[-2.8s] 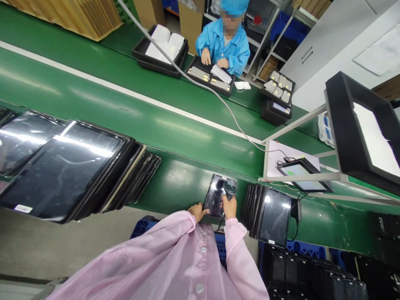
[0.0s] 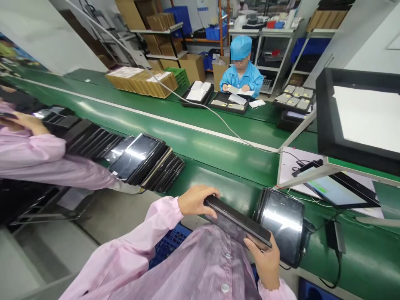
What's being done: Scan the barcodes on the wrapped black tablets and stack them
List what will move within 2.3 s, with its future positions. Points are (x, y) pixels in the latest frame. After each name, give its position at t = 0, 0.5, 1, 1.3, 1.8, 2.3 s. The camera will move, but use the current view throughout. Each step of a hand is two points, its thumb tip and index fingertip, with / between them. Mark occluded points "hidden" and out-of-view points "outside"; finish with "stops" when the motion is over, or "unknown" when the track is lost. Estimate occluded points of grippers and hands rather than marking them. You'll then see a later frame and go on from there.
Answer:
wrapped black tablet: (238, 222) (276, 240) (267, 227) (265, 227) (255, 226) (221, 202)
stack of wrapped black tablets: (281, 223) (281, 223) (274, 236) (269, 233) (262, 231) (241, 208)
left hand: (219, 218)/(220, 198) (265, 201)/(265, 194) (268, 195)/(268, 197) (264, 201)/(266, 205) (254, 206)/(256, 213) (225, 186)/(224, 190)

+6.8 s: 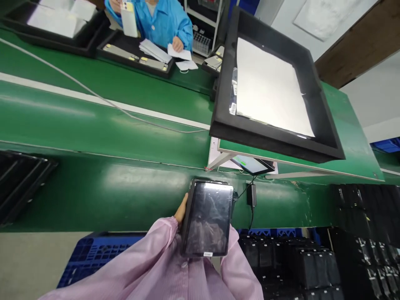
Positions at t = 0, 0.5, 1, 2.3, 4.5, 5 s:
wrapped black tablet: hidden (234, 215) (232, 213) (217, 212) (218, 216) (218, 216)
stack of wrapped black tablets: hidden (224, 212) (223, 208) (213, 207) stops

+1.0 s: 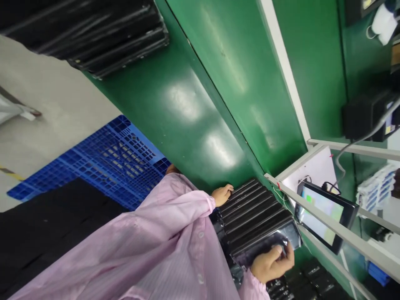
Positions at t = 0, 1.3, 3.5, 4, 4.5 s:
wrapped black tablet: (266, 246) (267, 248) (269, 256) stops
left hand: (229, 192)/(234, 189) (239, 204)/(248, 200) unknown

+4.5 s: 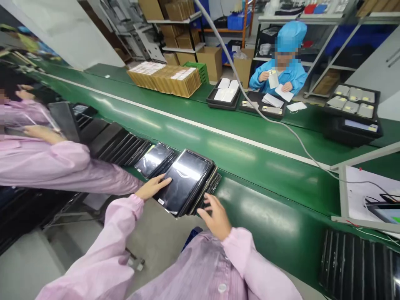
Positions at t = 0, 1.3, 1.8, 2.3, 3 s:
black handheld barcode scanner: hidden hidden outside outside (283, 278)
wrapped black tablet: (183, 180) hidden (279, 227) stops
right hand: (200, 210)/(204, 195) outside outside outside (280, 286)/(279, 281)

